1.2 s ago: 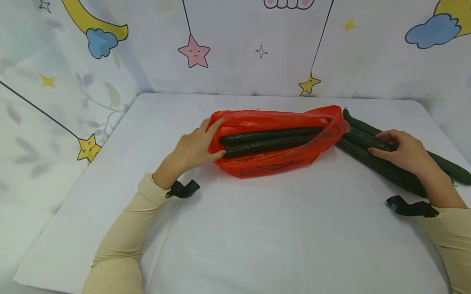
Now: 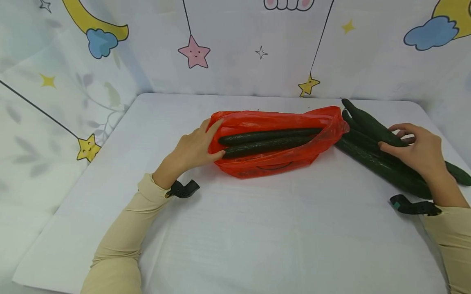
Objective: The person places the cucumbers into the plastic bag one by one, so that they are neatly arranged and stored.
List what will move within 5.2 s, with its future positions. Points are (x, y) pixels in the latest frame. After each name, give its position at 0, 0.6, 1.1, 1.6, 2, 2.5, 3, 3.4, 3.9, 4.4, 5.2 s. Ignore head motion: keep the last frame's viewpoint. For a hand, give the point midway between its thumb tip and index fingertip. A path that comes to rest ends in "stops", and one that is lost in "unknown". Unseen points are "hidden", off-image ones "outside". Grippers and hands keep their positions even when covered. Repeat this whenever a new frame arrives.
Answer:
dark green cucumber: (390, 137) (389, 132) (386, 128) (378, 127) (362, 128) (341, 133) (319, 134) (304, 135) (289, 137) (277, 137) (270, 136)
right hand: (390, 137) (392, 133) (389, 129) (380, 127) (365, 129) (341, 135) (318, 135) (304, 136) (289, 138) (276, 140) (264, 137)

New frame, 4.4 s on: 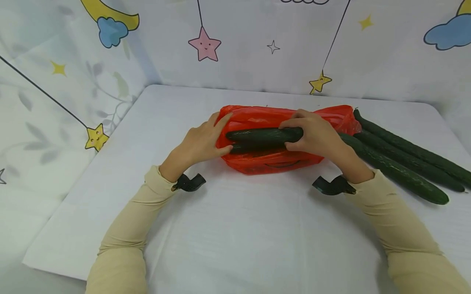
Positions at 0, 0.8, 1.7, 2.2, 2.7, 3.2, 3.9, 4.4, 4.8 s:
dark green cucumber: (287, 135) (280, 133) stops
right hand: (286, 137) (274, 134) (271, 133) (273, 132) (280, 131) (286, 131) (298, 130) (315, 129) (334, 128)

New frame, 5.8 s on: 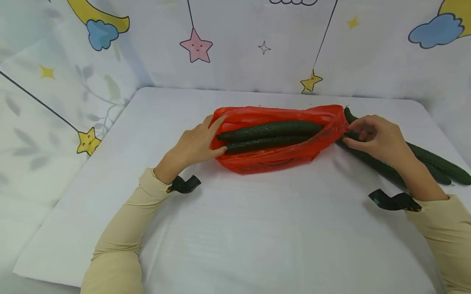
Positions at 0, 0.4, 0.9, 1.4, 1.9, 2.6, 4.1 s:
dark green cucumber: (383, 167) (383, 167) (383, 167) (385, 164) (386, 158) (391, 145) (377, 134)
right hand: (351, 136) (355, 143) (362, 150) (368, 154) (371, 151) (380, 144) (368, 131)

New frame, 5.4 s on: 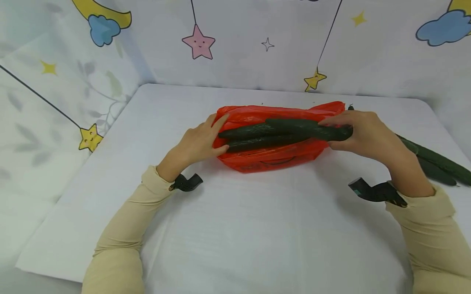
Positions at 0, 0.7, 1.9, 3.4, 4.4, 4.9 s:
dark green cucumber: (327, 132) (303, 137) (280, 138) (274, 145) (272, 149) (272, 149)
right hand: (328, 135) (301, 140) (274, 140) (271, 145) (275, 150) (282, 148)

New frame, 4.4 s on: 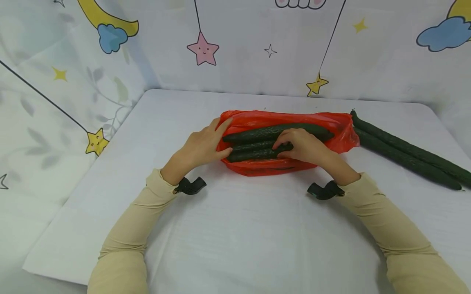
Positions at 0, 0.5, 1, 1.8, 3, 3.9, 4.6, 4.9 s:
right hand: (278, 153) (285, 151) (295, 148) (321, 136) (372, 131) (380, 142) (381, 146) (382, 147)

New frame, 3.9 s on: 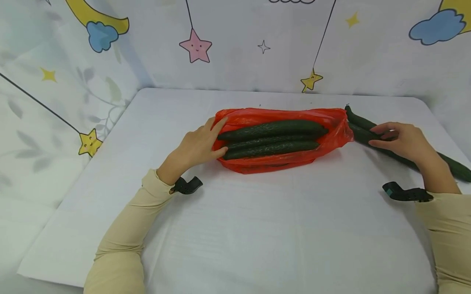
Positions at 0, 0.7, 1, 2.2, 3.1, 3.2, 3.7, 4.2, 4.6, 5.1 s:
dark green cucumber: (394, 153) (393, 151) (393, 149) (393, 137) (392, 123) (391, 122) (383, 122) (364, 125) (349, 129) (328, 137)
right hand: (373, 137) (375, 141) (375, 142) (378, 131) (386, 118) (386, 117) (376, 115) (359, 121) (345, 129) (321, 137)

